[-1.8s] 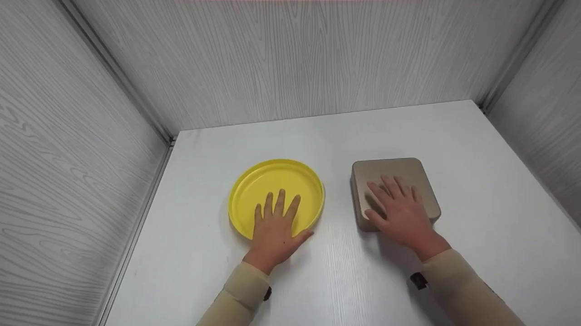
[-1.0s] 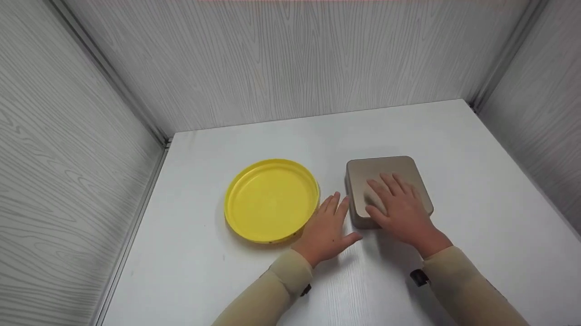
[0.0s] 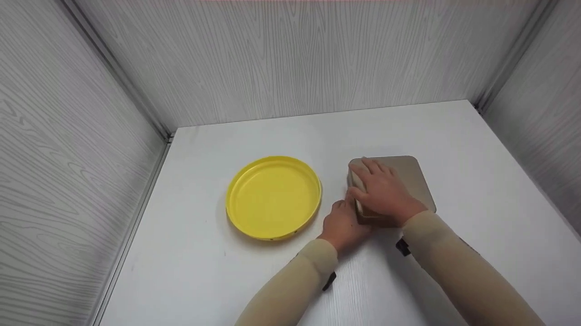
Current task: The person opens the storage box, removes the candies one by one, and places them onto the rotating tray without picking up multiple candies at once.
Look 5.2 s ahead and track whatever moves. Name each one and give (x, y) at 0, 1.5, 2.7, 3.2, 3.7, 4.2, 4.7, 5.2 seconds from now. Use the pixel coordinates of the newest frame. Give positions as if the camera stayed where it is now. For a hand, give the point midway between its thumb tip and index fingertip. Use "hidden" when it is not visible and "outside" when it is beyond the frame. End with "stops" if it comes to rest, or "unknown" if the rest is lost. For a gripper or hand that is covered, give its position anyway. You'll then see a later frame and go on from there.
right hand: (347, 172) (348, 164) (349, 162) (348, 162) (346, 162) (369, 154) (398, 153) (399, 153)

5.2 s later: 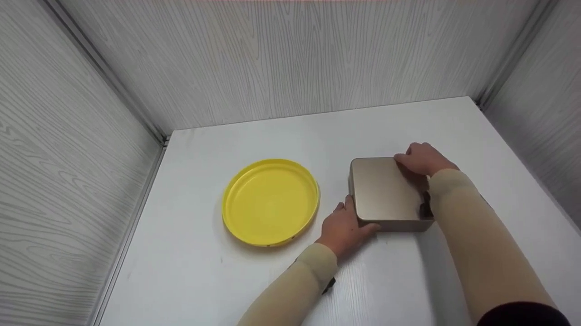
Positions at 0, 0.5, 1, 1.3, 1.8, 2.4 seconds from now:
square bronze tin lid: (391, 188) (392, 189) (393, 188) (395, 188) (402, 188) (449, 195)
left hand: (358, 206) (357, 193) (353, 187) (353, 185) (364, 190) (413, 204)
right hand: (399, 154) (415, 157) (417, 166) (417, 167) (424, 164) (466, 170)

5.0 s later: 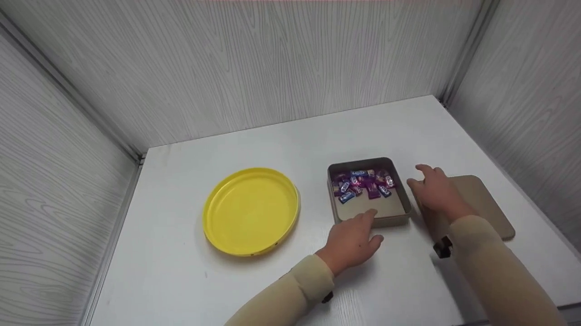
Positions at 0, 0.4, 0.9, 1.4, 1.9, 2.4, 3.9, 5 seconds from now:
red wrapped candy: (356, 189) (356, 189) (356, 189) hidden hidden hidden (360, 196) (248, 223)
left hand: (375, 219) (361, 215) (353, 195) (354, 186) (352, 188) (355, 190) (353, 191) (245, 216)
right hand: (409, 168) (391, 174) stops

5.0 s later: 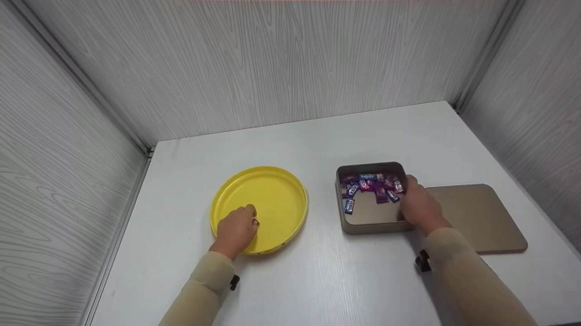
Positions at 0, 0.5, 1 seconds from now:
left hand: (253, 215) (256, 210) (316, 199)

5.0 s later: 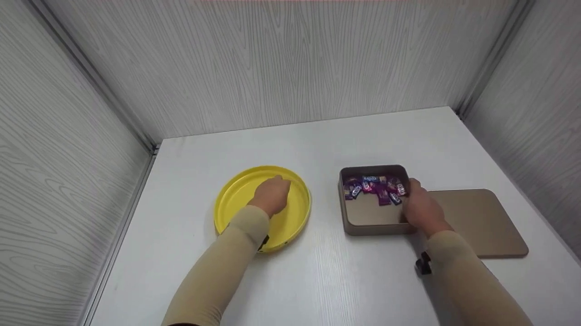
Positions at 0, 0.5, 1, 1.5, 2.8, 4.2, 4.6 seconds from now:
purple wrapped candy: (349, 193) (349, 193) (349, 193) hidden hidden hidden (335, 177)
left hand: (281, 187) (264, 191) (278, 184) (343, 178) (358, 191) (361, 182) (327, 174)

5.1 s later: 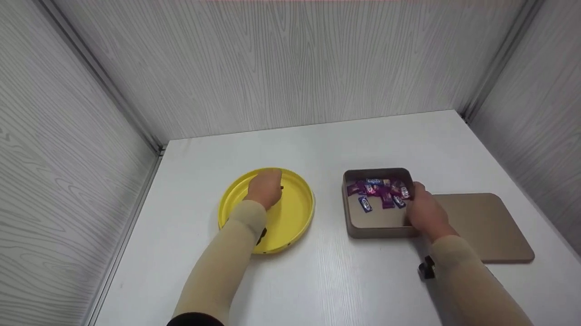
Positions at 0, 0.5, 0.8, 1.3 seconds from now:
purple wrapped candy: (281, 187) (275, 195) (277, 196) (264, 196)
left hand: (277, 180) (269, 193) (270, 194) (295, 185)

